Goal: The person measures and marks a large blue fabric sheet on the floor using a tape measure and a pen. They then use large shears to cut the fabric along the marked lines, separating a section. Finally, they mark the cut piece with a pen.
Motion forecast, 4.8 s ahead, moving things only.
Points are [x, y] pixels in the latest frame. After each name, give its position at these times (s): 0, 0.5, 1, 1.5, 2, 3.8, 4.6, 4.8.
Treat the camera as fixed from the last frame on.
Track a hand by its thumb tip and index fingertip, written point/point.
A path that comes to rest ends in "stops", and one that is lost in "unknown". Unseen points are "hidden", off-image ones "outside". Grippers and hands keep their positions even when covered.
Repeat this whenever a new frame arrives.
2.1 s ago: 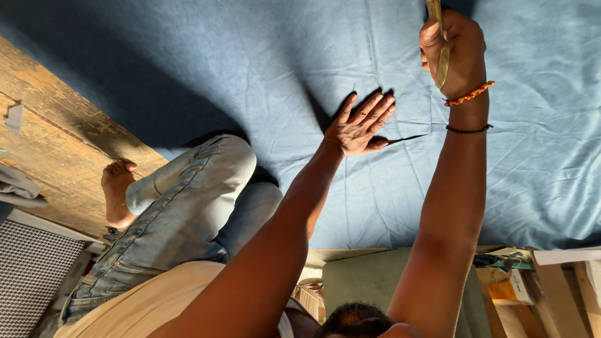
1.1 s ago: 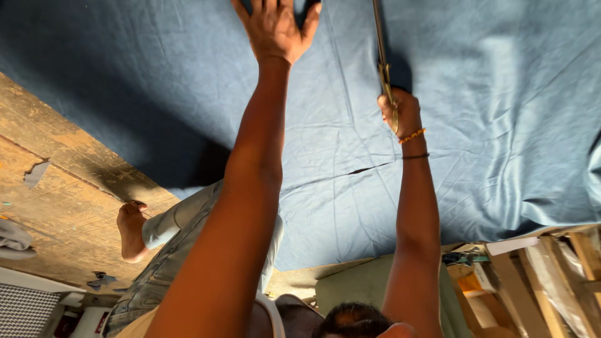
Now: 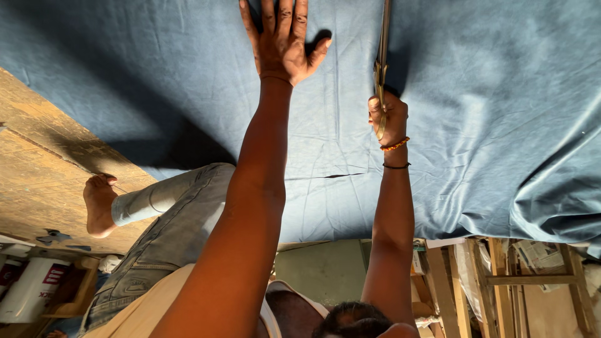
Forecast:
large brass-handled shears: [381, 68] [387, 42] [394, 13] outside outside [315, 123] [339, 134] [340, 134]
right hand: [371, 99]/[371, 109] [377, 78]/[375, 90] [381, 52]/[382, 67] [386, 21]/[384, 41] outside/[378, 21] [313, 125]/[307, 113] [344, 130]/[346, 117] [346, 130]/[347, 117]

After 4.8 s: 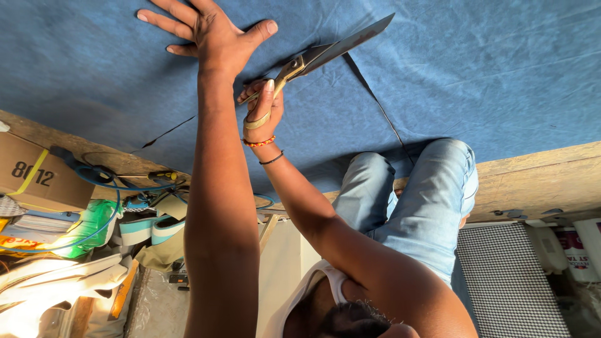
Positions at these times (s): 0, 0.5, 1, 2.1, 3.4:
large brass-handled shears: [297, 66] [295, 64] [295, 64] [336, 38] outside
left hand: [269, 30]/outside [264, 32]/outside [258, 36]/outside [252, 28]/outside [253, 18]/outside
right hand: [273, 83]/[256, 88] [272, 79]/[254, 85] [270, 79]/[253, 90] [311, 59]/[287, 63] [395, 13]/[357, 17]

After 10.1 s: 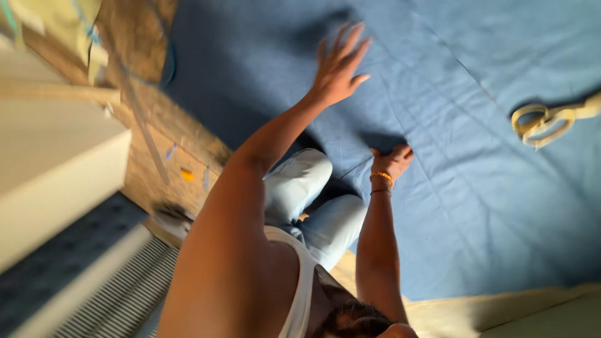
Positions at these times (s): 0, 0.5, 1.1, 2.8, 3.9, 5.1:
blue ballpoint pen: [171, 151] [171, 151] hidden hidden [245, 97] [201, 32]
left hand: [371, 74]/[370, 34] [299, 112]/[264, 65] [297, 114]/[269, 64] unknown
right hand: [372, 148]/[397, 146] [382, 146]/[411, 142] [409, 82]/[441, 75] [309, 129]/[315, 126] [272, 102]/[270, 99] [236, 23]/[234, 19]

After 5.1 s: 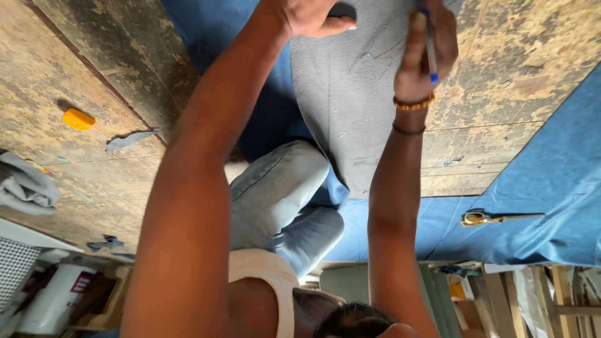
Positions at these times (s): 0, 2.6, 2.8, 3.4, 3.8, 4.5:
blue ballpoint pen: [430, 47] [418, 73] [375, 172] [398, 205] [410, 224] [348, 213]
blue fabric panel with grey backing: [432, 230] [432, 230] [432, 230] [400, 249] [387, 257] [353, 239]
right hand: [422, 22]/[421, 9] [410, 54]/[409, 47] [376, 162]/[377, 155] unknown

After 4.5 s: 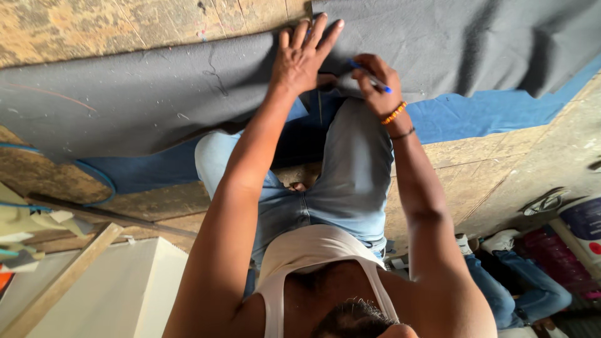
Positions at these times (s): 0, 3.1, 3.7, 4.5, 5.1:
blue ballpoint pen: [370, 77] [418, 103] [367, 171] [402, 222] [373, 259]
left hand: [326, 76]/[339, 22] [330, 59]/[330, 19] [321, 142]/[312, 114] [347, 204]/[348, 206] [340, 233]/[348, 257]
right hand: [359, 73]/[357, 60] [407, 98]/[409, 94] [370, 171]/[363, 162] [405, 218]/[404, 219] [363, 268]/[362, 259]

